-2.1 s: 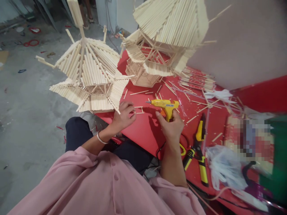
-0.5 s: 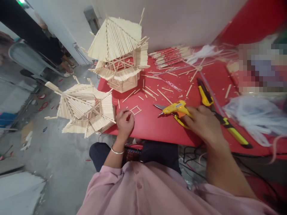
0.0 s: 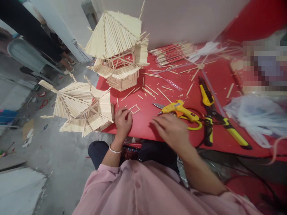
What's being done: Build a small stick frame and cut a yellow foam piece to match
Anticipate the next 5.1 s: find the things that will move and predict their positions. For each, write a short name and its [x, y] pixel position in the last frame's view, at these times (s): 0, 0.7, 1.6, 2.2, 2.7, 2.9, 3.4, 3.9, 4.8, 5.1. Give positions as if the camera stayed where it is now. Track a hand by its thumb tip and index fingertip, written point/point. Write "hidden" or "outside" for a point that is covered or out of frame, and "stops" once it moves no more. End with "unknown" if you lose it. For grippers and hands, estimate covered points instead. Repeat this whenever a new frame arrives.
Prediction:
left hand: [143, 114]/[145, 114] [145, 108]/[146, 110] [143, 112]/[144, 111] [143, 111]/[143, 112] [143, 106]/[145, 104] [144, 116]/[145, 117] [148, 118]/[149, 121] [149, 119]/[150, 122] [147, 118]/[149, 121] [146, 118]/[148, 120]
right hand: [169, 123]/[167, 120] [152, 122]/[150, 124] [151, 127]/[148, 127] [150, 127]/[149, 128] [151, 126]/[150, 127] [152, 125]/[150, 127] [153, 123]/[154, 124] [155, 121]/[155, 121] [151, 122]/[153, 121] [154, 121]/[153, 120]

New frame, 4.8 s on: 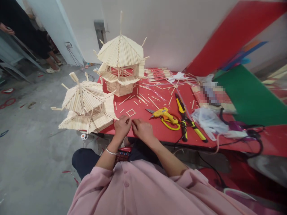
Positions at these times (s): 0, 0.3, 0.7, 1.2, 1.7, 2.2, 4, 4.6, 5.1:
yellow and black utility knife: [179, 104] [179, 104] [179, 104] [179, 103] [152, 124] [145, 129] hidden [137, 97] [145, 95]
left hand: [142, 121]/[144, 124] [142, 121]/[143, 123] [141, 120]/[142, 123] [142, 121]/[143, 123] [142, 120]/[143, 123] [141, 122]/[142, 125] [139, 122]/[140, 120] [143, 122]/[139, 112] [141, 122]/[139, 114]
right hand: [147, 124]/[147, 124] [150, 123]/[148, 122] [186, 108]/[183, 107] [190, 106]/[193, 105] [166, 129]/[164, 121] [160, 132]/[159, 127] unknown

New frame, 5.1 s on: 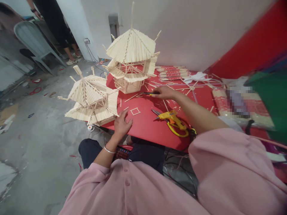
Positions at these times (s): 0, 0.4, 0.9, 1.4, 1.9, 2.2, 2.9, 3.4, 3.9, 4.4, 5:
yellow and black utility knife: [153, 93] [145, 99] [146, 102] [146, 102] [148, 101] stops
right hand: [163, 98]/[165, 98] [160, 103]/[158, 101] [162, 103]/[157, 101] [162, 103]/[157, 102] [164, 102]/[160, 100] stops

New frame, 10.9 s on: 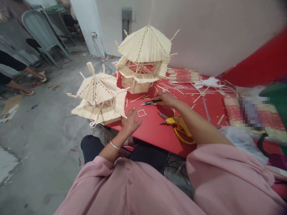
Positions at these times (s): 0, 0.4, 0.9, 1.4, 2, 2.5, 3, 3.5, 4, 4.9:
left hand: [154, 121]/[152, 111] [154, 121]/[152, 110] [154, 121]/[152, 111] [154, 121]/[152, 111] [154, 121]/[152, 111] [154, 121]/[152, 111] [154, 121]/[152, 111] [154, 121]/[152, 112] [155, 121]/[153, 115] [147, 117]/[150, 112]
right hand: [167, 105]/[163, 102] [168, 105]/[164, 102] [168, 105]/[164, 103] [168, 105]/[164, 102] [168, 105]/[163, 102] [169, 105]/[164, 103] [168, 105]/[164, 104] [167, 106]/[163, 106] [168, 104]/[164, 102] [157, 118]/[156, 119]

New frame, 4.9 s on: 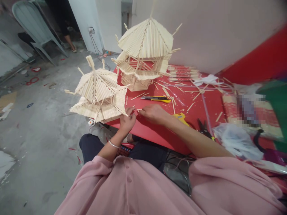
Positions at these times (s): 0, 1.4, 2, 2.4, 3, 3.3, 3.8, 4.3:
yellow hot glue gun: [179, 118] [178, 118] [174, 117] [179, 115] [188, 112] [183, 112] [180, 112] [179, 112]
small square stick frame: [138, 112] [142, 114] [143, 116] [148, 110] [153, 112] [151, 114] [149, 115] [149, 115]
left hand: [147, 115]/[150, 110] [150, 116]/[151, 114] [155, 114]/[153, 116] [159, 110]/[159, 109] [166, 111]/[160, 113] [165, 114]/[159, 115] [163, 116]/[158, 117] [163, 116]/[158, 117]
right hand: [157, 116]/[156, 117] [196, 129]/[197, 123] [187, 128]/[191, 125] unknown

